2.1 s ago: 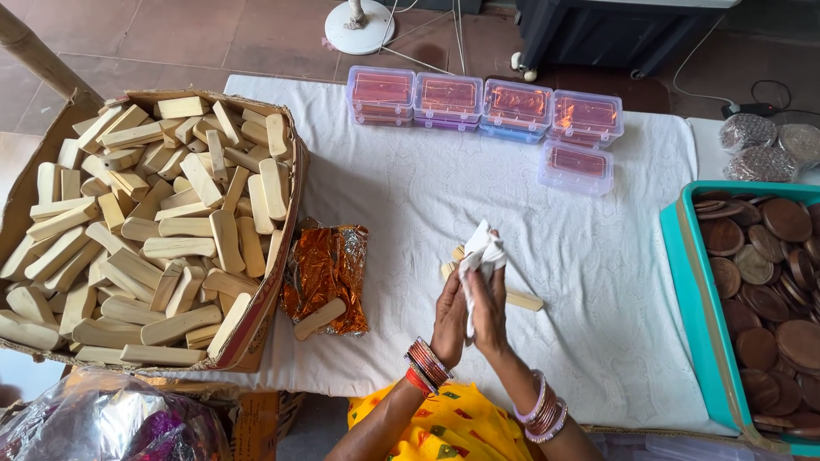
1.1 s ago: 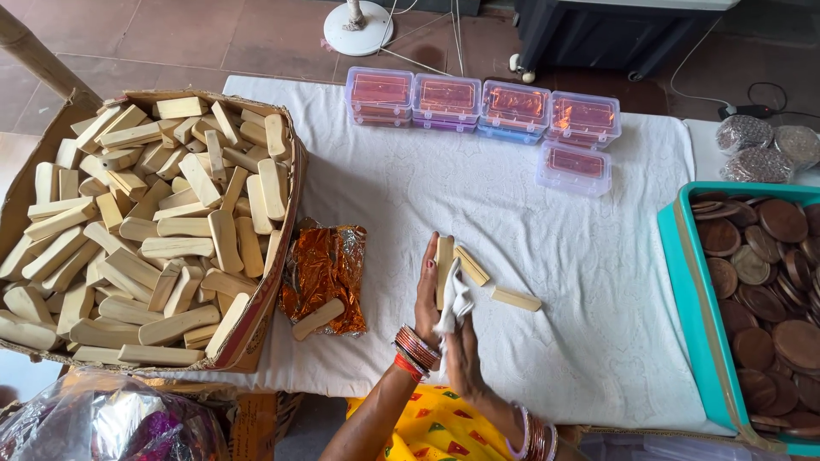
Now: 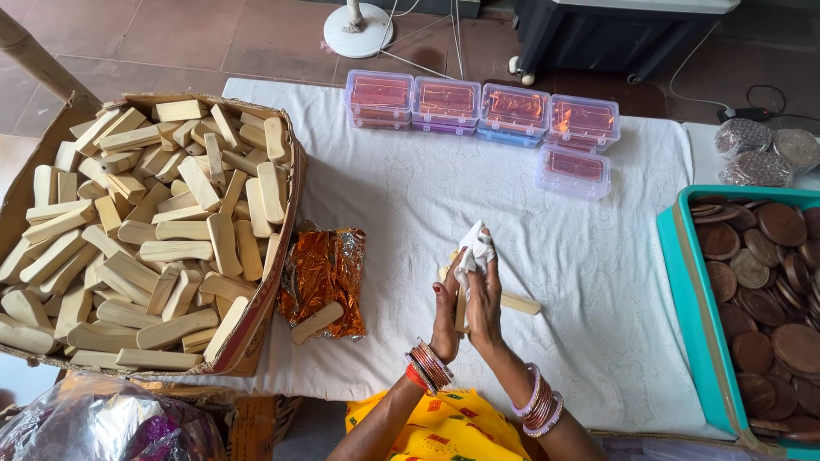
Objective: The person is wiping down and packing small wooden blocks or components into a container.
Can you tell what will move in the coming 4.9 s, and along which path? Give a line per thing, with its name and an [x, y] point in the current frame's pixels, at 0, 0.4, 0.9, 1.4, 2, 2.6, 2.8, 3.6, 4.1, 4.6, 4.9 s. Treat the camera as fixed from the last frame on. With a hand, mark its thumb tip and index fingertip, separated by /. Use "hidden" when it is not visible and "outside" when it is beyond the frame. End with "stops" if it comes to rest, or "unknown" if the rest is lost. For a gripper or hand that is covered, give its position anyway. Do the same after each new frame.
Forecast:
white wiping cloth: [474, 251] [468, 273] [438, 320] [453, 288] [473, 264] [485, 256] [450, 317] [471, 273] [452, 315] [470, 287] [485, 270]
pale wooden block: [463, 302] [458, 277] [437, 269] [447, 267] [460, 293] [469, 299] [447, 266] [458, 281] [450, 268] [464, 266] [472, 283]
left hand: [434, 286]/[462, 253] [428, 280]/[458, 246] [401, 264]/[432, 235] [405, 268]/[437, 236] [460, 287]/[462, 254] [465, 299]/[465, 261] [440, 271]/[438, 236] [443, 276]/[465, 248] [432, 262]/[443, 241] [456, 276]/[456, 247] [469, 293]/[470, 258]
right hand: [472, 268]/[486, 236] [464, 292]/[477, 257] [440, 336]/[452, 296] [456, 309]/[467, 271] [478, 289]/[483, 259] [492, 273]/[493, 241] [458, 332]/[462, 299] [473, 289]/[490, 249] [456, 324]/[466, 287] [480, 301]/[486, 267] [496, 287]/[499, 254]

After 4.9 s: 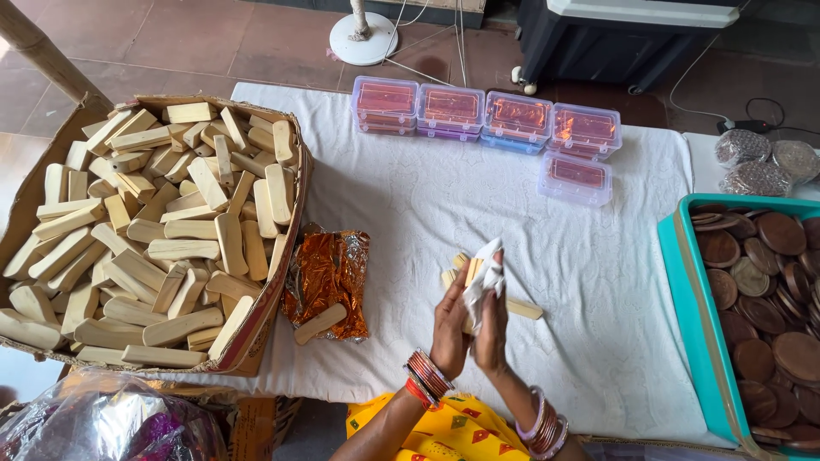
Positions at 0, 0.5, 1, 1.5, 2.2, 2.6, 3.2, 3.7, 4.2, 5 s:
white wiping cloth: [484, 275] [448, 321] [449, 303] [488, 257] [492, 281] [589, 305] [573, 306] stops
pale wooden block: [471, 289] [448, 267] [453, 269] [473, 308] [473, 326] [403, 297] [363, 282] stops
pale wooden block: [447, 279] [447, 279] [447, 279] [447, 279] [447, 279] [447, 279] [443, 284] [379, 276] [373, 273] [373, 273]
pale wooden block: [460, 261] [460, 261] [460, 261] [460, 261] [460, 261] [460, 261] [454, 257] [385, 255] [384, 251] [439, 272]
left hand: [469, 298]/[469, 264] [438, 270]/[436, 241] [442, 274]/[447, 247] [464, 299]/[470, 274] [464, 315]/[477, 301] [401, 294]/[395, 281] [355, 329]/[349, 312] [355, 358]/[354, 339] [319, 329]/[319, 315] [303, 328]/[299, 311]
right hand: [495, 292]/[498, 260] [453, 340]/[456, 305] [464, 320]/[467, 277] [501, 269]/[501, 240] [508, 267]/[502, 260] [581, 302]/[619, 293] [444, 311]/[453, 280] [383, 295]/[394, 273] [392, 277]/[392, 259] [339, 307]/[329, 298]

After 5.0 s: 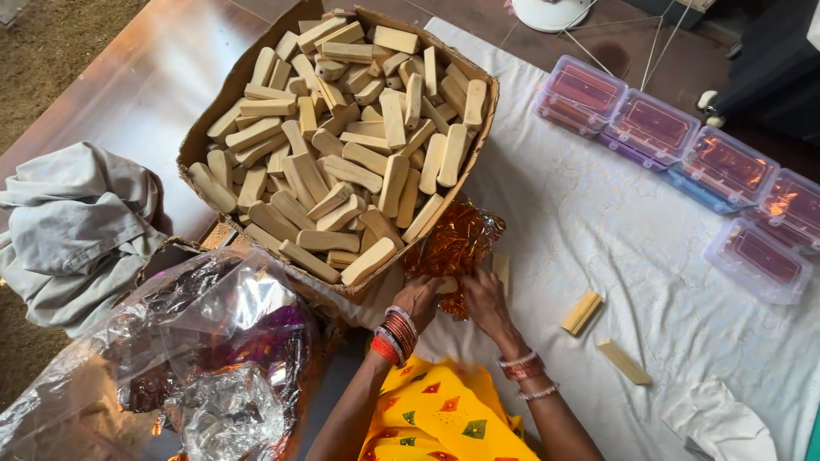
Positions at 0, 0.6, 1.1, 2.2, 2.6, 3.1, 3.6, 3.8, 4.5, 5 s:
pale wooden block: [582, 312] [582, 312] [582, 312] [582, 312] [582, 312] [582, 312] [599, 328] [605, 334] [624, 352] [643, 366]
silver and purple foil sheet: hidden hidden hidden [318, 304] [276, 329] [514, 306] [560, 347] [566, 338] [543, 323] [558, 321]
clear plastic bag of foil sheets: [186, 365] [193, 384] [221, 357] [234, 356] [205, 377] [272, 294] stops
left hand: [438, 296]/[442, 280] [325, 374]/[322, 376] [319, 349]/[315, 323] [314, 308]/[288, 283] [238, 325]/[236, 323] [484, 286]/[491, 273] [523, 300]/[536, 297] [564, 339]/[587, 334] [540, 330]/[569, 327] [552, 329]/[581, 321]
right hand: [468, 289]/[463, 276] [479, 274]/[475, 258] [234, 434]/[200, 431] [370, 308]/[343, 296] [366, 333]/[342, 315] [575, 311]/[568, 300] [610, 327]/[608, 320] [611, 316]/[614, 302] [621, 375]/[626, 341] [567, 372]/[619, 348]

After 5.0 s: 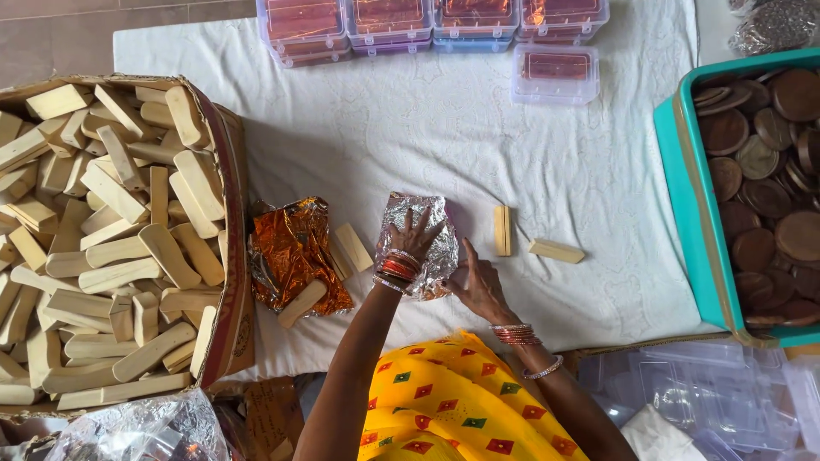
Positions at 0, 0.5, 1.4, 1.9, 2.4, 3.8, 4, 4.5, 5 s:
pale wooden block: [502, 230] [502, 230] [502, 230] [502, 230] [502, 230] [481, 215] [438, 234] [433, 239] [440, 238]
silver and purple foil sheet: [419, 243] [435, 259] [430, 260] [416, 252] [426, 247] [442, 270] stops
left hand: [426, 248]/[443, 224] [439, 246]/[440, 211] [416, 234]/[428, 226] [429, 248]/[408, 217] [428, 269]/[398, 203] [443, 283]/[428, 248] [428, 262]/[410, 237] [423, 267]/[410, 232] [424, 267]/[411, 231]
right hand: [448, 284]/[469, 237] [475, 287]/[487, 258] [425, 335]/[403, 324] [413, 252]/[411, 219] [447, 213]/[457, 182] [481, 233]/[495, 206] [453, 239]/[445, 226] [449, 230]/[442, 228] [548, 241]/[555, 222]

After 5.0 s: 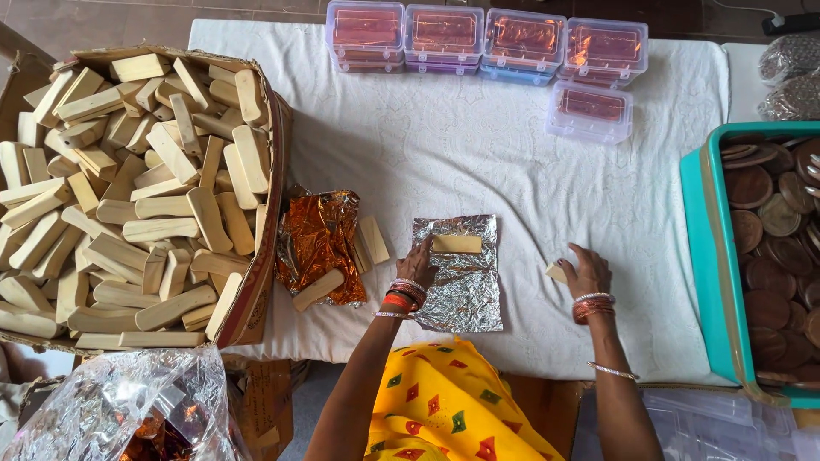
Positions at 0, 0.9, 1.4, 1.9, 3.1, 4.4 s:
pale wooden block: [559, 273] [539, 293] [533, 282] [508, 246] [449, 249] [448, 250]
left hand: [437, 270]/[430, 233] [432, 264]/[429, 233] [430, 264]/[429, 235] [431, 267]/[427, 235] [430, 253]/[428, 227] [434, 254]/[429, 231]
right hand: [561, 260]/[569, 243] [546, 304]/[550, 292] [536, 295]/[543, 279] [503, 258]/[515, 242] [472, 255]/[459, 233] [469, 254]/[456, 229]

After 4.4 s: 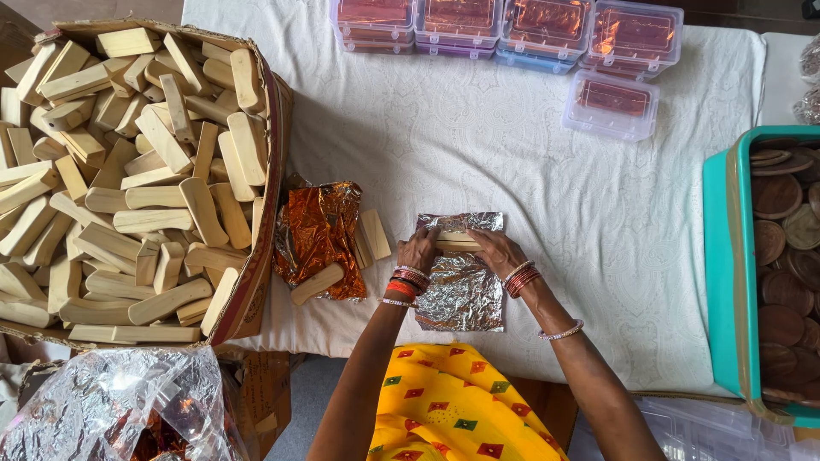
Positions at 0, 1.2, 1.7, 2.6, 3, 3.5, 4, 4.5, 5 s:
silver and purple foil sheet: [460, 273] [460, 287] [460, 288] [466, 281] [459, 286] [460, 286] [460, 291] stops
left hand: [442, 252]/[437, 228] [418, 235]/[430, 229] [460, 245]/[457, 243] [458, 244]/[457, 243] [451, 254]/[457, 244] [460, 257]/[459, 243] [452, 276]/[452, 250] [453, 256]/[456, 248] [452, 266]/[454, 249]
right hand: [478, 254]/[466, 228] [476, 252]/[464, 238] [476, 254]/[466, 245] [455, 347]/[441, 323] [474, 253]/[472, 240] [470, 265]/[469, 248] [469, 272]/[470, 261] [471, 279]/[471, 257] [471, 269]/[468, 260]

